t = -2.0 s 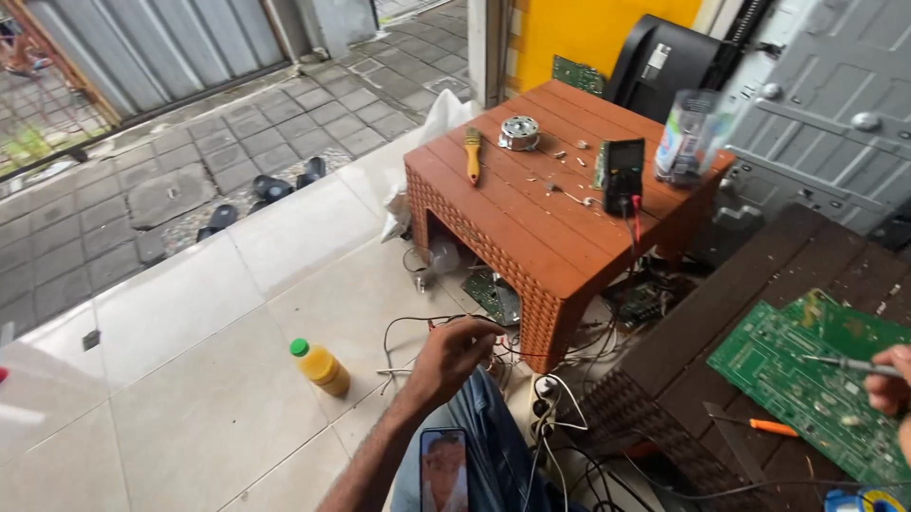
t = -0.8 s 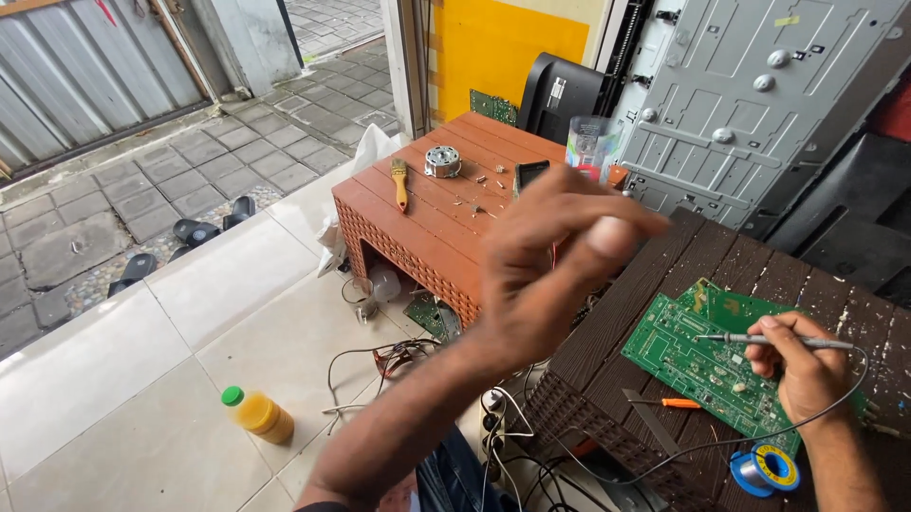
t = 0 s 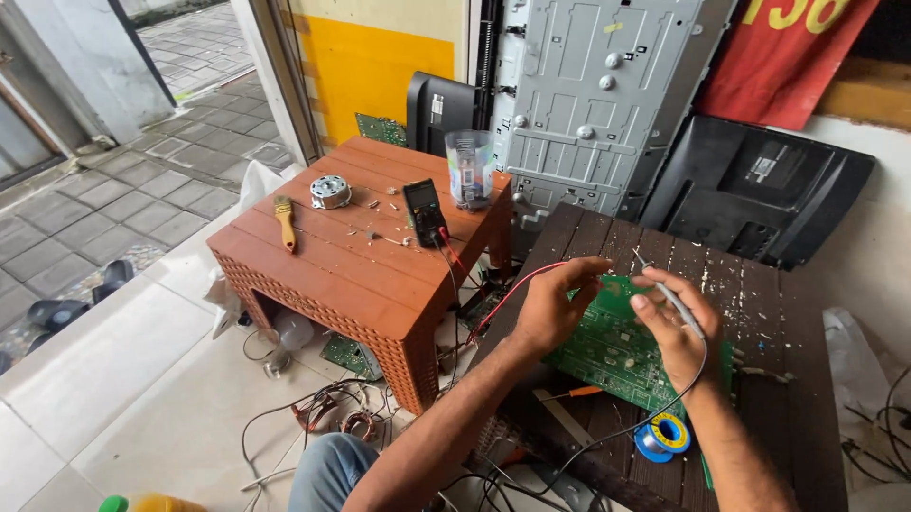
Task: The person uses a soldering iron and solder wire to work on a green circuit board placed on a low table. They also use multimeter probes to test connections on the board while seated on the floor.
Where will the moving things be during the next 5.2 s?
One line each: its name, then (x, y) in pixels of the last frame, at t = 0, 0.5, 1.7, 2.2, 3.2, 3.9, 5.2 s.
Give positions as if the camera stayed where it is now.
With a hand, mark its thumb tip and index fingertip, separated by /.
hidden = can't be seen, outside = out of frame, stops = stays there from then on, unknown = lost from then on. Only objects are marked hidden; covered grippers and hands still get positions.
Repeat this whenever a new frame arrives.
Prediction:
grey multimeter probe with black lead: (673, 300) (646, 307) (649, 318) (646, 316) (666, 313) (648, 315) (670, 316)
red multimeter test lead: (534, 274) (523, 286) (505, 304) (507, 303) (508, 294) (506, 292) (561, 278)
left hand: (594, 284)/(609, 261) (602, 296)/(609, 292) (607, 305)/(603, 300) (609, 306)/(612, 297) (605, 298)/(603, 293) (608, 301)/(605, 297) (577, 276)/(570, 275)
right hand: (635, 298)/(647, 272) (616, 306)/(619, 285) (622, 300)/(627, 303) (622, 300)/(625, 303) (635, 296)/(636, 280) (617, 304)/(617, 296) (641, 296)/(632, 286)

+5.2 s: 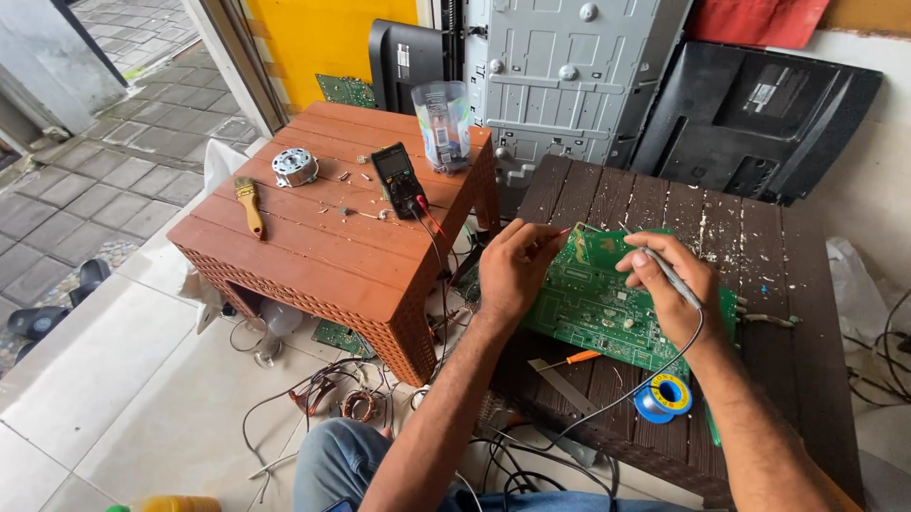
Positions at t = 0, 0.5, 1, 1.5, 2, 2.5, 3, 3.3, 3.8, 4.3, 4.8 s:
grey multimeter probe with black lead: (669, 273) (686, 267) (593, 461) (692, 296) (734, 227) (672, 256) (659, 263) (653, 265) stops
red multimeter test lead: (548, 242) (548, 242) (456, 305) (550, 249) (547, 252) (553, 256) (542, 259) (532, 280) (525, 278) (527, 282) (532, 282)
left hand: (565, 239)/(558, 238) (563, 239)/(554, 237) (568, 247)/(559, 247) (565, 249)/(563, 249) (566, 255)/(561, 251) (569, 260)/(565, 251) (564, 262)/(563, 256) (555, 280)/(557, 273) (545, 272)/(547, 267) (547, 278)/(552, 273) (548, 278)/(552, 273)
right hand: (636, 254)/(626, 244) (654, 249)/(661, 233) outside/(536, 483) outside (706, 226)/(686, 214) (653, 251)/(634, 259) (635, 264)/(623, 269) (632, 264)/(619, 271) (629, 264)/(617, 269) stops

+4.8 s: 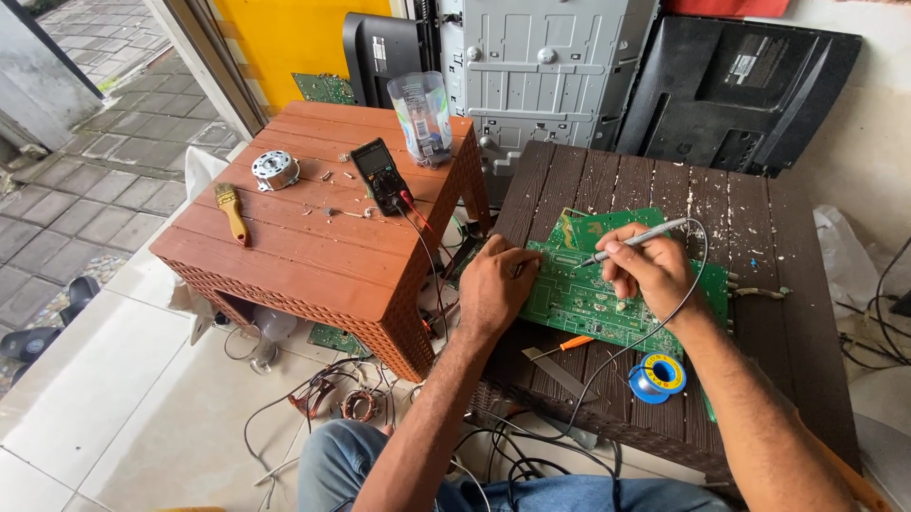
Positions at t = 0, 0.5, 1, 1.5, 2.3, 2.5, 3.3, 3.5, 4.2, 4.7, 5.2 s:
grey multimeter probe with black lead: (633, 242) (630, 242) (624, 243) (623, 242) (630, 241) (631, 242) (629, 242) (647, 235) (611, 305) (603, 296) (611, 304)
red multimeter test lead: (520, 267) (519, 269) (520, 267) (520, 267) (521, 268) (522, 268) (522, 270) (455, 301) (443, 321) (445, 316) (453, 308)
left hand: (536, 262)/(540, 257) (537, 264)/(539, 259) (536, 264)/(538, 258) (537, 262)/(538, 256) (538, 264)/(540, 259) (537, 264)/(540, 258) (534, 260)/(538, 259) (533, 259)/(534, 256) (556, 297)/(555, 286) (549, 291)/(548, 281) (556, 290)/(552, 288)
right hand: (610, 244)/(599, 247) (607, 248)/(598, 251) (601, 251)/(594, 254) (602, 248)/(593, 256) (606, 246)/(599, 254) (607, 246)/(599, 252) (606, 246)/(598, 255) (625, 239)/(613, 237) (567, 287)/(569, 278) (565, 281)/(570, 275) (576, 281)/(582, 279)

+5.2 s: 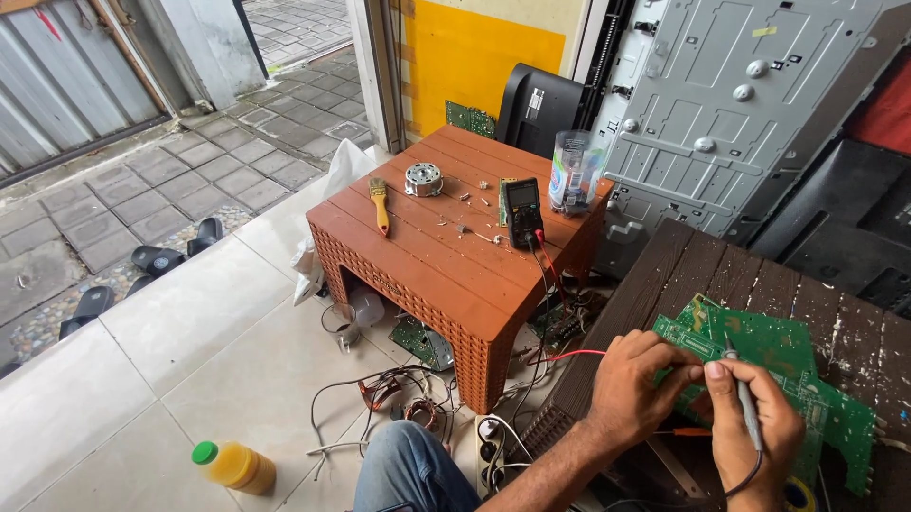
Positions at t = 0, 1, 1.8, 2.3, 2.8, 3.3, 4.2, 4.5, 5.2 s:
grey multimeter probe with black lead: (746, 402) (745, 403) (743, 394) (812, 466) (839, 408) (859, 364) (821, 371) stops
red multimeter test lead: (581, 353) (580, 337) (583, 348) (558, 300) (473, 307) (632, 349) (633, 335) stops
left hand: (702, 370)/(693, 366) (692, 361)/(673, 383) (684, 363)/(689, 352) (554, 345)/(582, 326) (499, 279)/(523, 272) (676, 315)/(679, 316) (683, 314)/(680, 308) (673, 312)/(667, 309) (674, 316)/(671, 311)
right hand: (712, 368)/(715, 367) (719, 377)/(714, 383) (710, 375)/(722, 358) (792, 467)/(804, 407) unknown

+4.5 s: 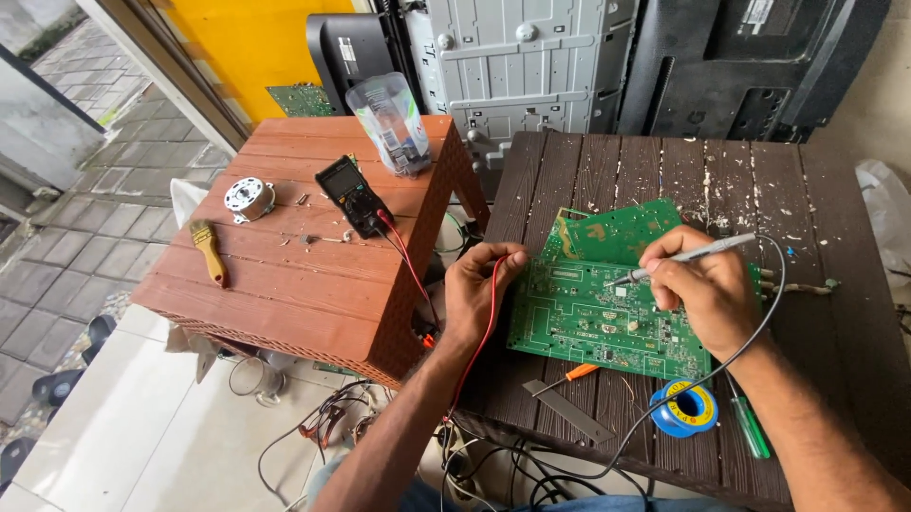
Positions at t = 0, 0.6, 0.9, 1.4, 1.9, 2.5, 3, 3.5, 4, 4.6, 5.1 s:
grey multimeter probe with black lead: (683, 257) (678, 260) (678, 258) (679, 258) (680, 260) (679, 260) (682, 261) (679, 260) (694, 267) (687, 279) (678, 277)
red multimeter test lead: (494, 299) (494, 302) (494, 302) (498, 301) (503, 307) (505, 308) (512, 309) (512, 309) (521, 313) stops
left hand: (524, 258)/(523, 254) (527, 262)/(526, 255) (526, 262)/(526, 255) (525, 264)/(524, 255) (526, 266)/(526, 261) (525, 270)/(530, 263) (525, 273)/(532, 266) (524, 273)/(536, 265) (533, 276)/(543, 269) stops

